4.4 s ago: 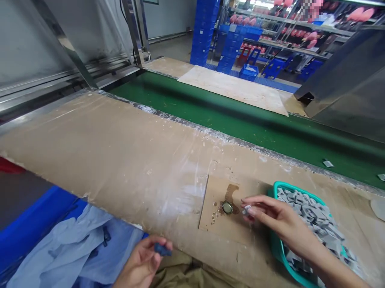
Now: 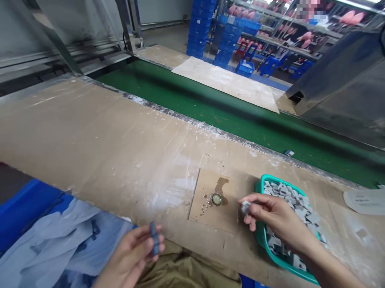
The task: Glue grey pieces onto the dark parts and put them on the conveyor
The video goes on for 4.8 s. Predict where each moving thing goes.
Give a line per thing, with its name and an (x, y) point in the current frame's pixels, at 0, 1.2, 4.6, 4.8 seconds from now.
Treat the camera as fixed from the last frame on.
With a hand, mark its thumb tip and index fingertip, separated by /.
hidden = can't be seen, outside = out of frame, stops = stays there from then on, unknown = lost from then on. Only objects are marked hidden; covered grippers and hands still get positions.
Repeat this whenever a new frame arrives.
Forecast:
small grey plastic piece: (245, 207) (224, 217) hidden hidden
dark blue plastic part: (154, 238) (212, 218) hidden hidden
white liner sheet: (69, 244) (69, 244) (69, 244) outside
left hand: (164, 235)/(164, 228) (217, 220)/(217, 211) outside (128, 233)/(121, 222)
right hand: (246, 201)/(239, 205) (225, 223)/(225, 215) unknown

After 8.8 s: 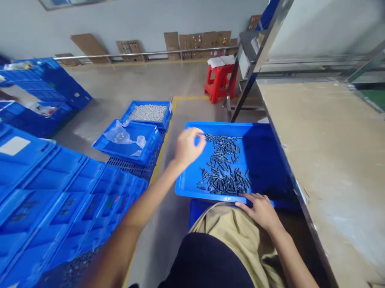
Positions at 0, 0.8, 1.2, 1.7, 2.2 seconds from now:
pile of dark blue parts: (224, 168) (228, 177) (249, 156) (249, 156) (235, 161)
left hand: (212, 143)/(209, 136) (259, 187)/(262, 182) (215, 146)/(214, 141) (269, 154)/(268, 151) (281, 189)/(288, 186)
right hand: (237, 203)/(239, 197) (241, 209)/(241, 202) (239, 208)/(241, 200) (241, 210)/(242, 201) (242, 210)/(243, 202)

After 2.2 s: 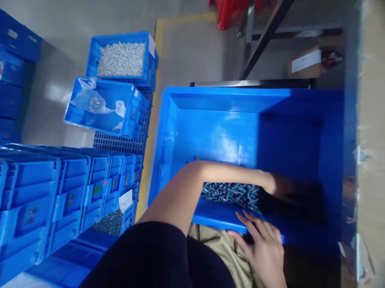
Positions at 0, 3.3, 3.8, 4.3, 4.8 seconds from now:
left hand: (299, 194)/(311, 189) (271, 202)/(261, 191) (307, 204)/(282, 186) outside unknown

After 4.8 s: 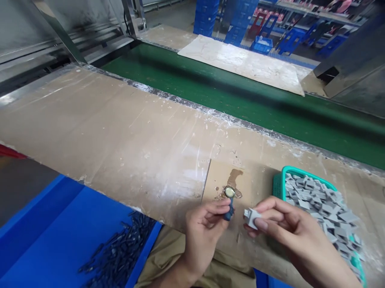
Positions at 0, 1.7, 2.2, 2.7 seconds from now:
small grey plastic piece: (252, 218) (340, 121) stops
dark blue plastic part: (230, 210) (340, 122) stops
small grey plastic piece: hidden (295, 176) (302, 174) (268, 191)
right hand: (252, 213)/(253, 216) (299, 176)/(295, 175) (300, 176)/(298, 170) (269, 193)/(262, 185)

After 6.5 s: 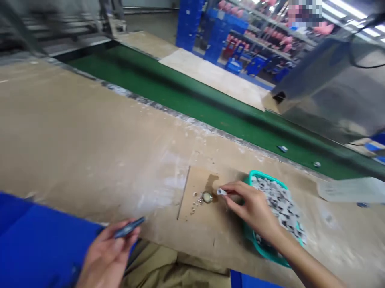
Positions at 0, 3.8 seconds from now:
small grey plastic piece: (221, 192) (268, 154)
dark blue plastic part: (129, 228) (265, 152)
left hand: (126, 235)/(124, 227) (143, 264)/(153, 269)
right hand: (225, 195)/(220, 191) (216, 202)/(214, 198)

